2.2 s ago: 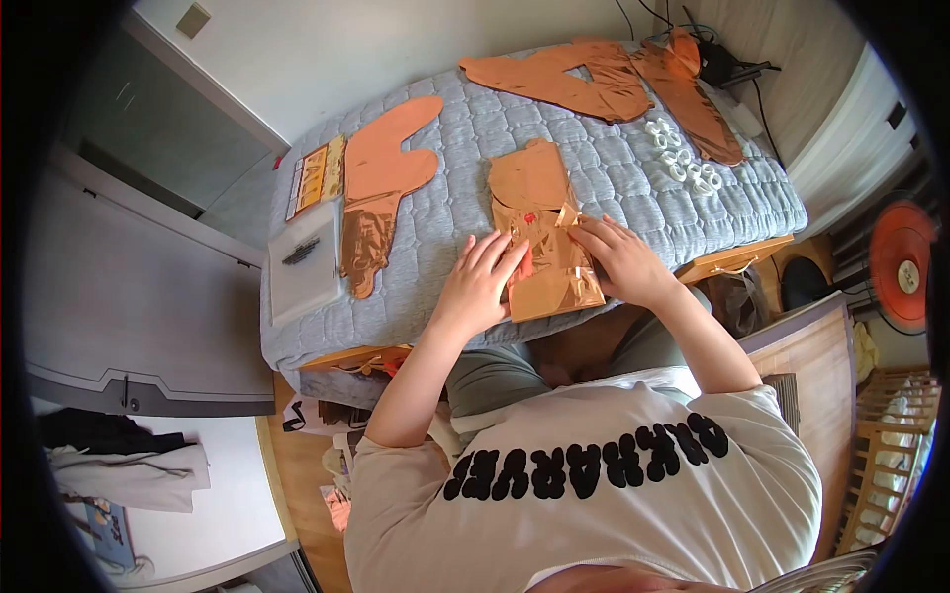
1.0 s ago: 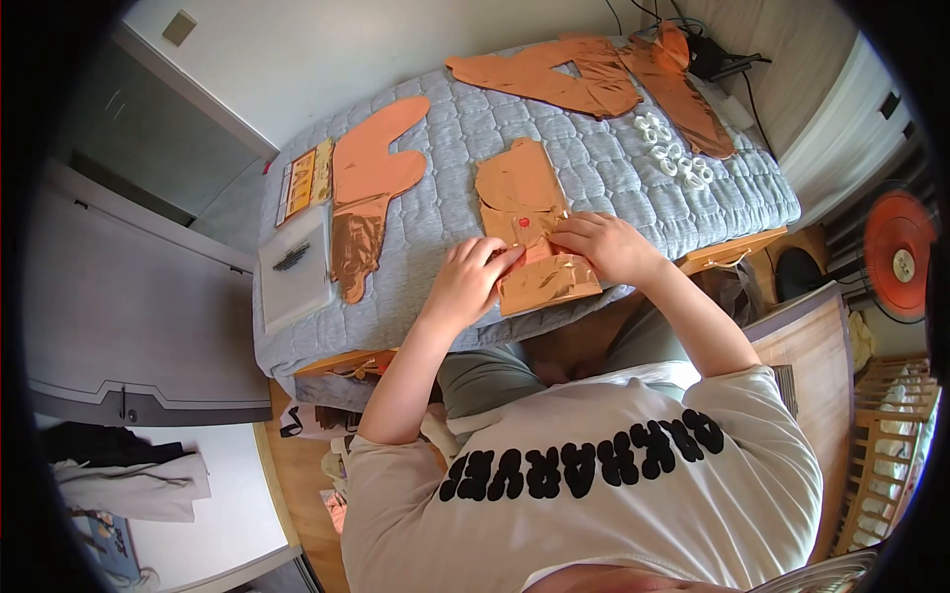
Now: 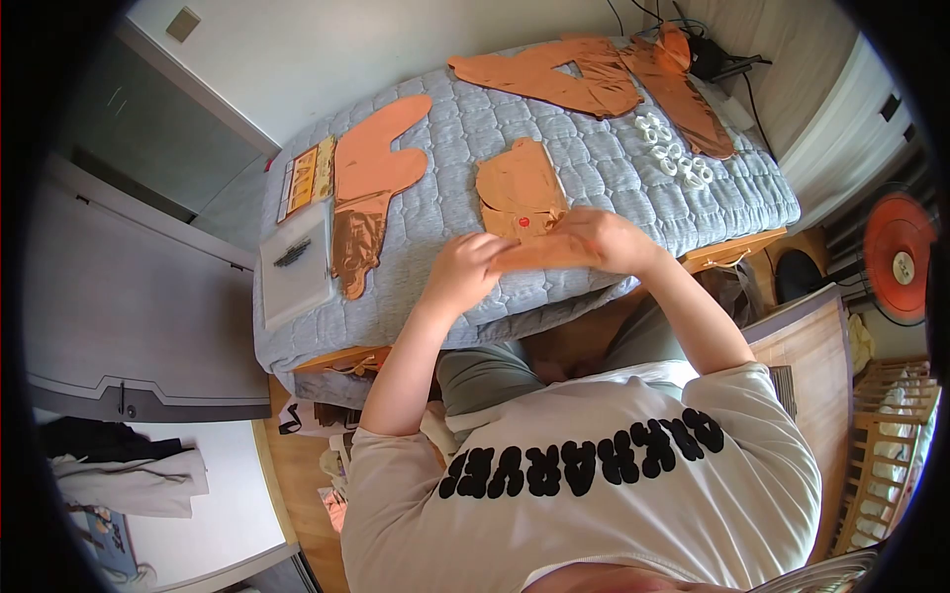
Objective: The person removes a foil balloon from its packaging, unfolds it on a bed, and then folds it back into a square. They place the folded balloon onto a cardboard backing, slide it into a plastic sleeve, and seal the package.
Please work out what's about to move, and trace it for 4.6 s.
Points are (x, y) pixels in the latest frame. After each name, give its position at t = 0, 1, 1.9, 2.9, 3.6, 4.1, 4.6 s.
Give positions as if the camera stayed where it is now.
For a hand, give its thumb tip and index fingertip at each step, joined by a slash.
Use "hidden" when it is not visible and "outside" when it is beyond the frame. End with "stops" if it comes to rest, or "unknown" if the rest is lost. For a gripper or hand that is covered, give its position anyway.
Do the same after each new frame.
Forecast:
folded rose-gold foil balloon: (527, 215) (524, 192) (530, 191) (535, 191) (530, 188) (522, 188) (518, 194)
left hand: (503, 262)/(510, 242) (500, 239)/(485, 215) (530, 220)/(530, 178) (533, 232)/(531, 182) (536, 234)/(533, 181) (535, 234)/(527, 181) (515, 244)/(504, 182)
right hand: (568, 252)/(551, 234) (542, 203)/(557, 205) (545, 197)/(555, 197) (572, 219)/(577, 196) (553, 260)/(551, 201) (530, 196)/(532, 163) (525, 211)/(532, 170)

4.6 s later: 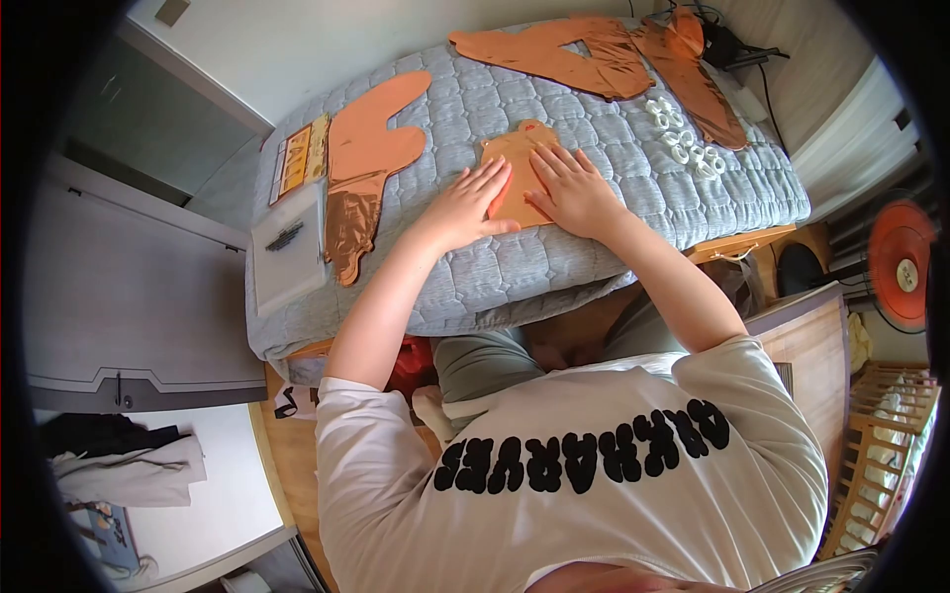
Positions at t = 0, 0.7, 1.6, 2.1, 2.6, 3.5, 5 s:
left hand: (517, 229)/(506, 163) (499, 250)/(485, 162) (564, 202)/(533, 149) unknown
right hand: (529, 194)/(537, 152) (528, 194)/(537, 152) (537, 190)/(532, 155) (585, 169)/(569, 154) (587, 164)/(568, 150) (580, 219)/(555, 156) (585, 223)/(557, 144)

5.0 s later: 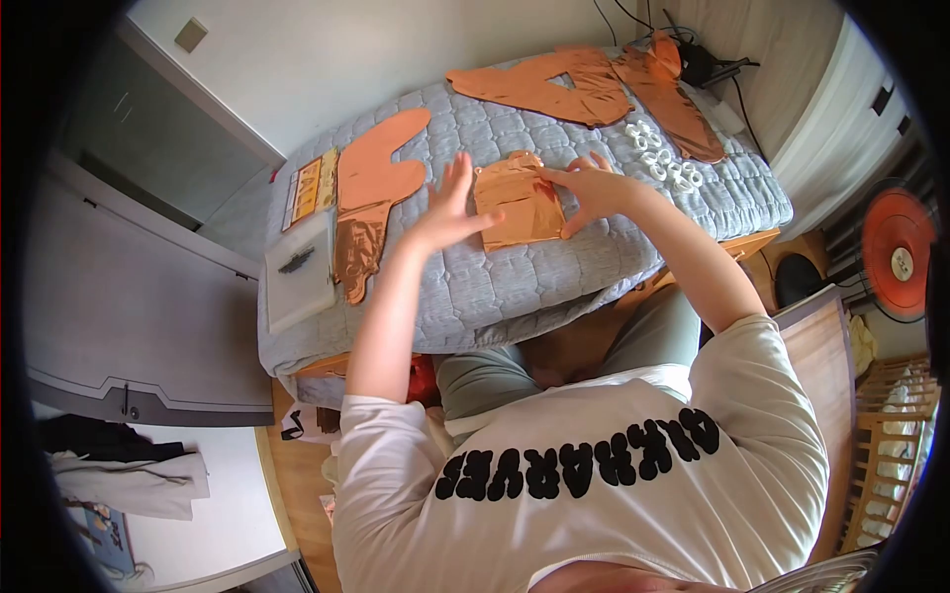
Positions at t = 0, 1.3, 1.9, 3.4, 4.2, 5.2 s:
folded rose-gold foil balloon: (518, 202) (518, 251) (527, 242) (522, 243) stops
left hand: (501, 240)/(468, 169) (489, 222)/(456, 233) (510, 221)/(523, 187) (514, 221)/(522, 185) (507, 208)/(524, 184) (530, 241)/(536, 188)
right hand: (570, 242)/(543, 171) (553, 243)/(549, 221) (548, 216)/(546, 179) (546, 213)/(530, 202) (545, 217)/(537, 208) (560, 246)/(551, 236)

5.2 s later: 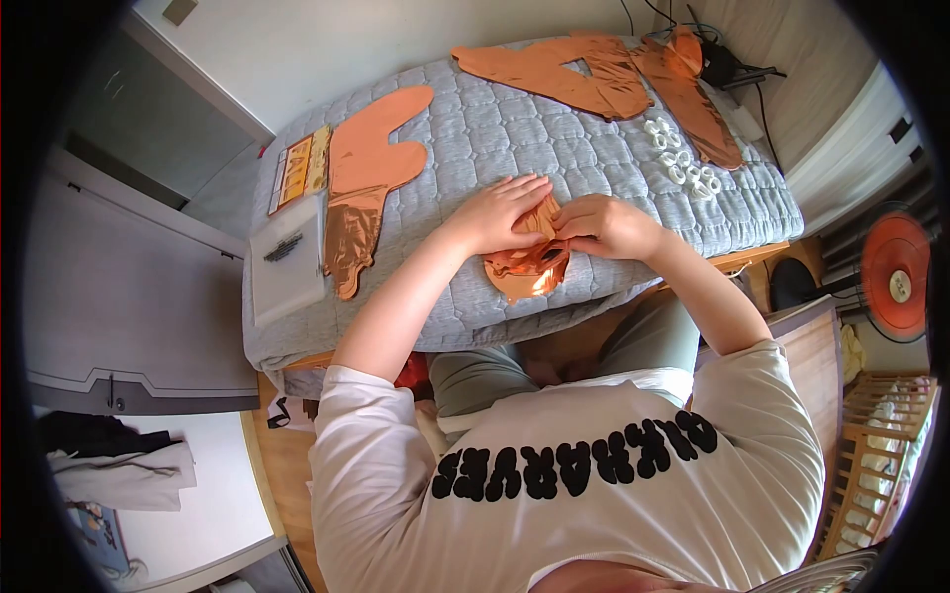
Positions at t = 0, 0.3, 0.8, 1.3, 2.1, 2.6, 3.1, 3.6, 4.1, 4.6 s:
left hand: (540, 239)/(550, 183) (538, 256)/(550, 183) (538, 238)/(550, 183) (534, 236)/(549, 181) (516, 186)/(539, 172) (525, 209)/(546, 188) (520, 216)/(527, 192) (538, 231)/(548, 197) (534, 232)/(547, 196) (529, 235)/(538, 197)
right hand: (574, 248)/(566, 238) (575, 263)/(560, 252) (573, 276)/(543, 269) (571, 246)/(561, 236) (534, 220)/(527, 202) (548, 240)/(541, 216) (554, 239)/(548, 226) (565, 240)/(558, 230) (573, 273)/(554, 235) (572, 267)/(561, 259)

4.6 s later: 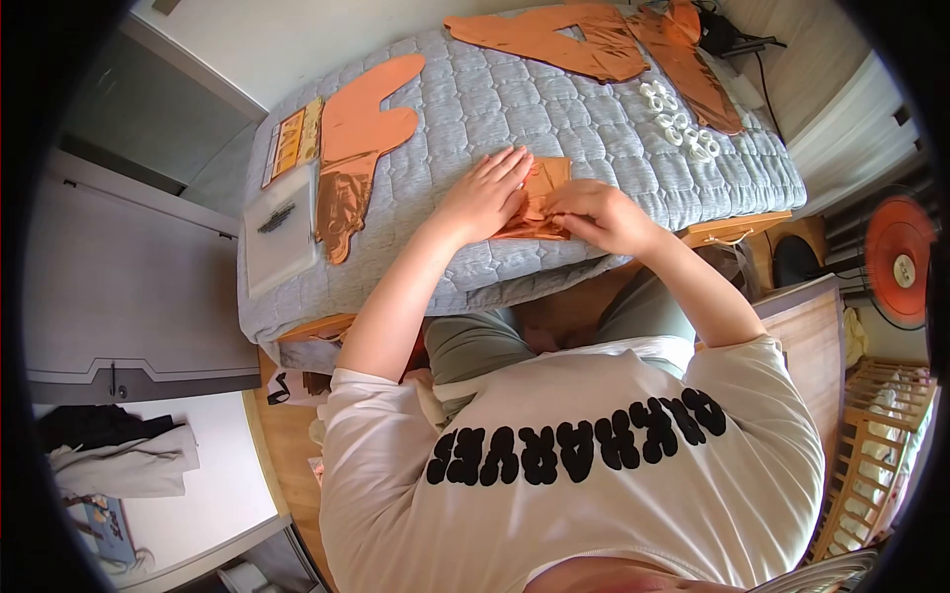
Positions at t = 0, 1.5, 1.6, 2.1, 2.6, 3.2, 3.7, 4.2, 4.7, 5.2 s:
folded rose-gold foil balloon: (534, 200) (523, 195) (523, 192) (520, 189) (514, 219) (499, 160) (506, 131) (509, 125) (507, 129) (646, 148)
printed cardboard backing card: (291, 142) (291, 142) (291, 142) (291, 142) (291, 142) (291, 142) (291, 142) (286, 140) (294, 137) (286, 98)
left hand: (521, 194)/(529, 156) (489, 242)/(502, 173) (502, 250)/(516, 195) (520, 265)/(519, 208) (497, 264)/(507, 242) (394, 255)/(380, 202) (343, 179)/(337, 158) (318, 142)/(304, 141) (325, 141)/(310, 149) (267, 105)/(266, 104)
right hand: (564, 224)/(553, 215) (538, 183)/(535, 174) (539, 183)/(535, 174) (556, 223)/(541, 195) (562, 264)/(542, 241) (537, 170)/(536, 163) (534, 123)/(529, 126) (536, 118)/(529, 118) (532, 123)/(526, 123) (671, 148)/(665, 148)

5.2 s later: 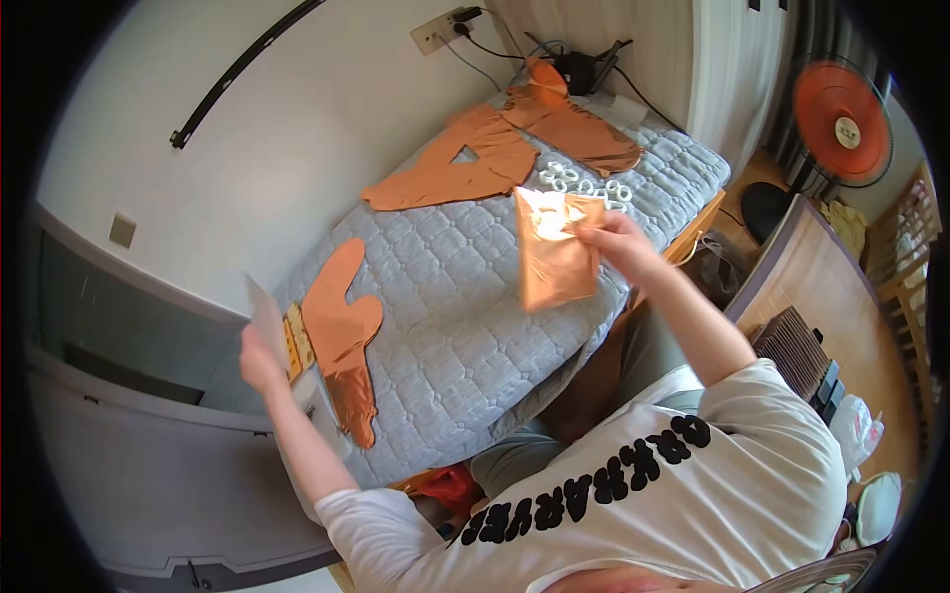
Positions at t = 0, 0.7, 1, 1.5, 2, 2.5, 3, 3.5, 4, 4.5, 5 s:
folded rose-gold foil balloon: (558, 248) (599, 261) (524, 260) (479, 281) (502, 301) (503, 302) (501, 303) (506, 302) (498, 305) (491, 309) (498, 303)
printed cardboard backing card: (267, 323) (490, 302) (499, 305) stops
left hand: (255, 333)/(253, 330) (467, 347)/(452, 332) (502, 355)/(479, 335) (502, 358)/(474, 340) (489, 312)/(460, 283) (508, 316)/(490, 275) (510, 322)/(501, 280) (513, 347)/(516, 303) (509, 347)/(511, 307) (508, 348)/(464, 282) (494, 364)/(448, 293)
right hand: (578, 235)/(574, 236) (606, 243)/(609, 238) (540, 237)/(530, 245) (486, 261)/(485, 264) (505, 283)/(508, 260) (507, 288)/(504, 249) (514, 322)/(497, 267) (556, 322)/(502, 266) (480, 343)/(460, 282) (483, 339)/(469, 277) (487, 343)/(473, 289)

